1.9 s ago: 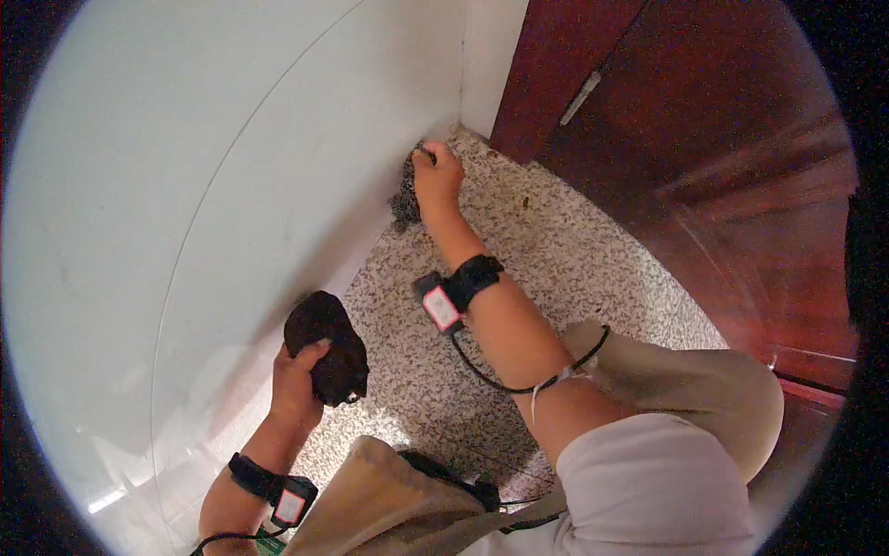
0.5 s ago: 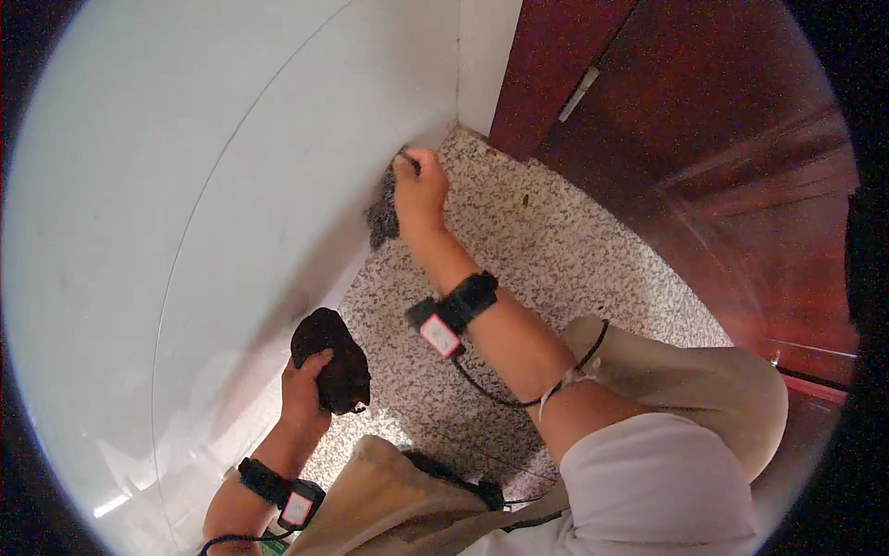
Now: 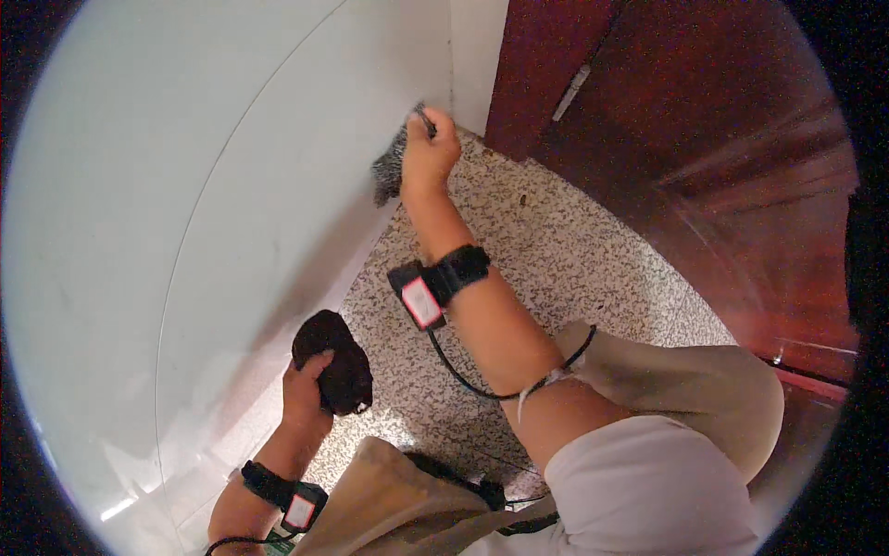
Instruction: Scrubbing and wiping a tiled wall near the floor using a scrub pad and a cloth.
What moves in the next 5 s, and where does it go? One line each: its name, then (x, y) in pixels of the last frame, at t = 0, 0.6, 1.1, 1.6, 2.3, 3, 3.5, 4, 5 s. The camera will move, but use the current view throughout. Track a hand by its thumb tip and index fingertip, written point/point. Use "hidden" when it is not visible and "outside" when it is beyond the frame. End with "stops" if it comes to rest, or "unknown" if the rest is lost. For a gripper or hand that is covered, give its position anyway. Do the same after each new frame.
steel wool scrub pad: (396, 161) (397, 172) (404, 162) (384, 158) (364, 176) (373, 156) (423, 124) stops
right hand: (411, 119)/(423, 112) (406, 151)/(414, 134) (405, 140)/(426, 125) (391, 128)/(412, 116) (380, 132)/(391, 124) (386, 114)/(398, 107) (432, 101)/(447, 104) (428, 111)/(453, 95) (438, 99)/(450, 84)

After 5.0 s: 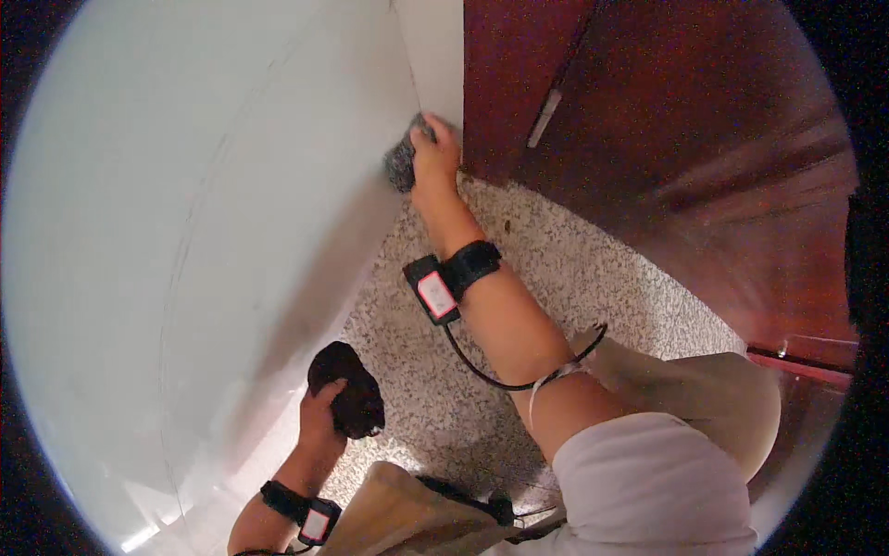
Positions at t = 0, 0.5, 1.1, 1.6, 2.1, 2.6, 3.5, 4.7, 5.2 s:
steel wool scrub pad: (407, 156) (420, 151) (415, 162) (409, 172) (413, 167) (433, 155) (409, 157) (410, 163) (409, 151)
dark brown cloth: (349, 391) (346, 400) (348, 400) (343, 403) (341, 403) (352, 392) (344, 414) (354, 394) (353, 397)
left hand: (342, 385)/(342, 369) (340, 396)/(339, 379) (346, 397)/(345, 381) (337, 398)/(336, 382) (335, 400)/(333, 384) (346, 389)/(346, 373) (339, 410)/(339, 394) (348, 389)/(346, 374) (347, 393)/(347, 378)
right hand: (414, 128)/(425, 110) (421, 139)/(430, 134) (421, 140)/(431, 132) (410, 157)/(419, 146) (418, 144)/(426, 142) (438, 149)/(451, 151) (415, 139)/(426, 136) (416, 145)/(428, 135) (418, 127)/(428, 115)

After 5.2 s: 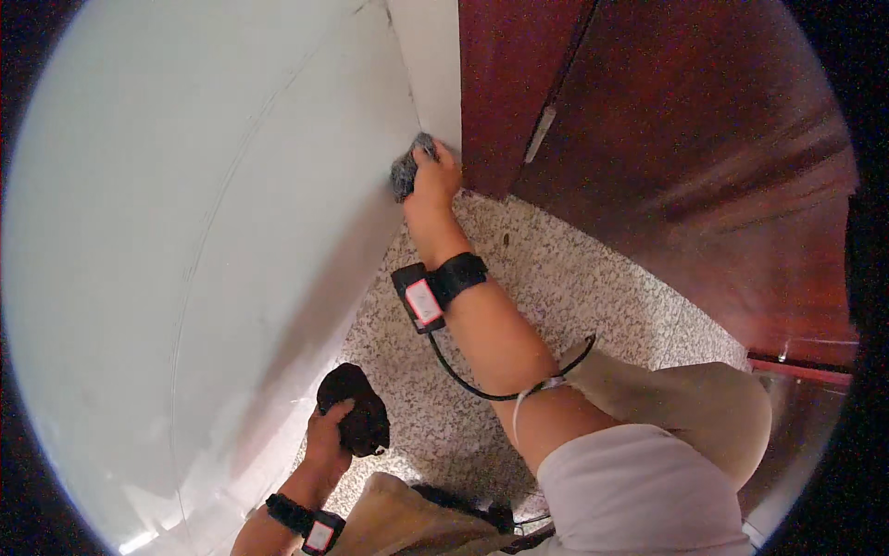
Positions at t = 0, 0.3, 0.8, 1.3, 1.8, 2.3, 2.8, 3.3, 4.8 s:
steel wool scrub pad: (410, 168) (412, 162) (369, 92) (378, 92) (376, 89) (402, 134) (400, 152) (403, 133) (405, 150)
right hand: (418, 144)/(428, 133) (409, 154)/(411, 151) (383, 62)/(405, 39) (386, 77)/(402, 47) (387, 65)/(398, 37) (411, 128)/(412, 98) (409, 143)/(415, 118) (408, 130)/(411, 95) (411, 147)/(418, 116)

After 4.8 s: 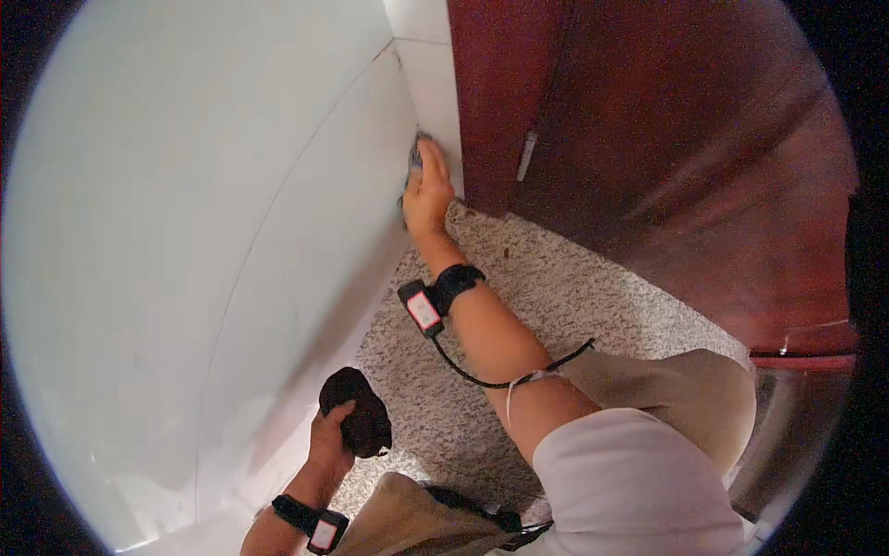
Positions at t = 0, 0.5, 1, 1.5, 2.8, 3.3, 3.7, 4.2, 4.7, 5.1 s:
steel wool scrub pad: (413, 174) (406, 171) (425, 211) (400, 247) (387, 321) (370, 354) (395, 282) (395, 291) (385, 298) (383, 313)
dark brown cloth: hidden (352, 410) (356, 409) (342, 408) hidden (340, 429) (337, 420) stops
right hand: (418, 171)/(423, 143) (411, 163)/(420, 137) (429, 194)/(440, 181) (402, 227)/(414, 216) (390, 297)/(395, 290) (372, 321)/(375, 311) (397, 276)/(401, 266) (394, 281)/(396, 270) (387, 288)/(392, 279) (378, 303)/(387, 287)

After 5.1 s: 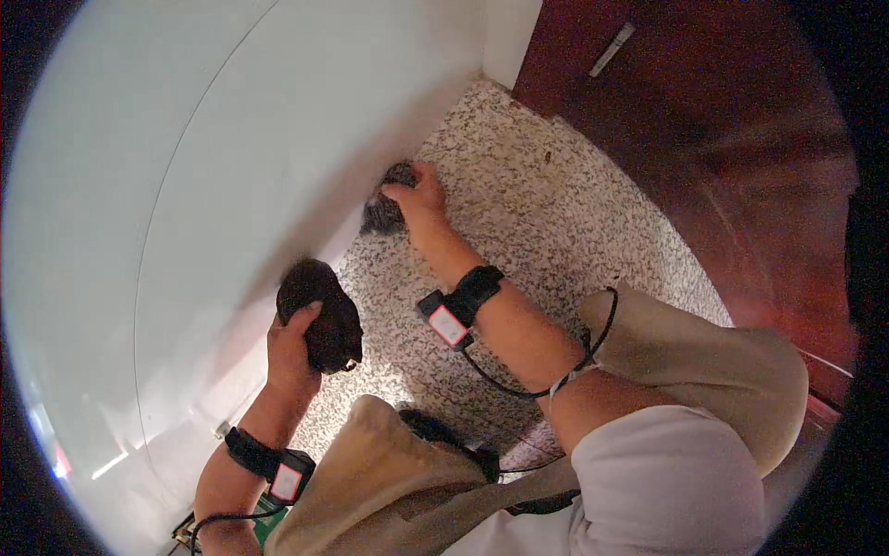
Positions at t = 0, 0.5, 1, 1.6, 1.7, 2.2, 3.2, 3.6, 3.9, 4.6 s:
steel wool scrub pad: (389, 199) (389, 192) (408, 163) (411, 132) (357, 241) (393, 165) (372, 189) (332, 259) (360, 223) (403, 150)
dark brown cloth: (322, 316) (325, 330) (319, 314) (319, 325) (327, 335) (322, 348) (313, 349) (310, 346) (317, 350) (316, 350)
left hand: (315, 310)/(315, 293) (321, 322)/(322, 307) (314, 308)/(315, 293) (315, 318)/(314, 303) (317, 325)/(317, 312) (315, 339)/(315, 327) (307, 341)/(307, 330) (305, 335)/(305, 322) (311, 337)/(312, 324) (310, 339)/(309, 326)
right hand: (385, 186)/(398, 170) (396, 173)/(403, 167) (416, 151)/(422, 145) (427, 111)/(438, 108) (372, 199)/(374, 193) (408, 138)/(414, 141) (380, 168)/(380, 165) (335, 258)/(333, 249) (367, 211)/(370, 200) (407, 143)/(411, 135)

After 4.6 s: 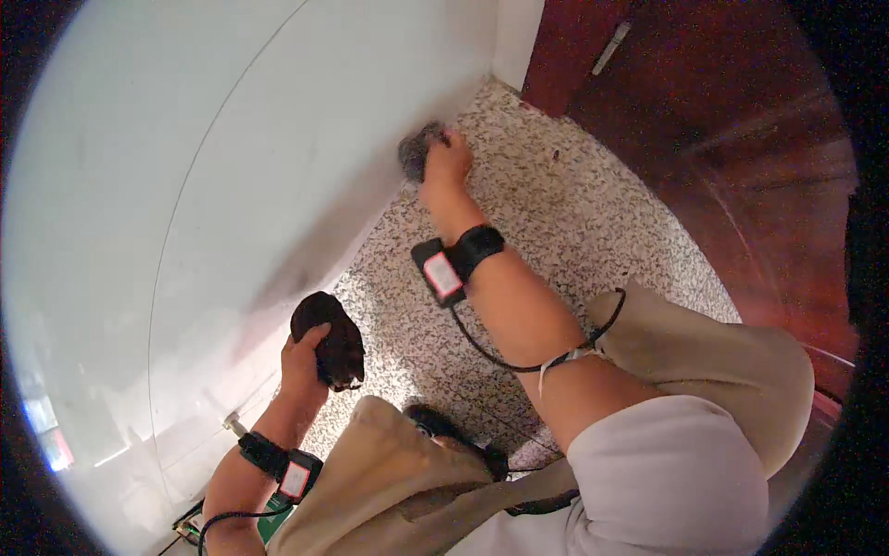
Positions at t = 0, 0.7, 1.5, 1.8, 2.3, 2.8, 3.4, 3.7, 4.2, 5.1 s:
steel wool scrub pad: (420, 150) (389, 192) (379, 252) (377, 261) (372, 277) (367, 296) (332, 331) (329, 335) (316, 367) (325, 362)
dark brown cloth: (331, 341) (331, 341) (344, 308) (366, 292) (374, 268) (455, 138) (345, 292) (399, 209) (324, 296) (311, 277)
left hand: (325, 329)/(324, 317) (333, 327)/(333, 316) (339, 302)/(339, 288) (352, 289)/(369, 276) (355, 249)/(372, 248) (353, 273)/(358, 269) (321, 312)/(320, 304) (313, 316)/(314, 307) (304, 345)/(307, 346) (317, 343)/(319, 337)
right hand: (423, 143)/(427, 136) (407, 175)/(410, 168) (372, 230)/(374, 216) (367, 254)/(363, 252) (390, 227)/(382, 220) (469, 119)/(464, 115) (341, 280)/(348, 270) (404, 182)/(394, 184) (334, 274)/(343, 269) (324, 290)/(324, 257)

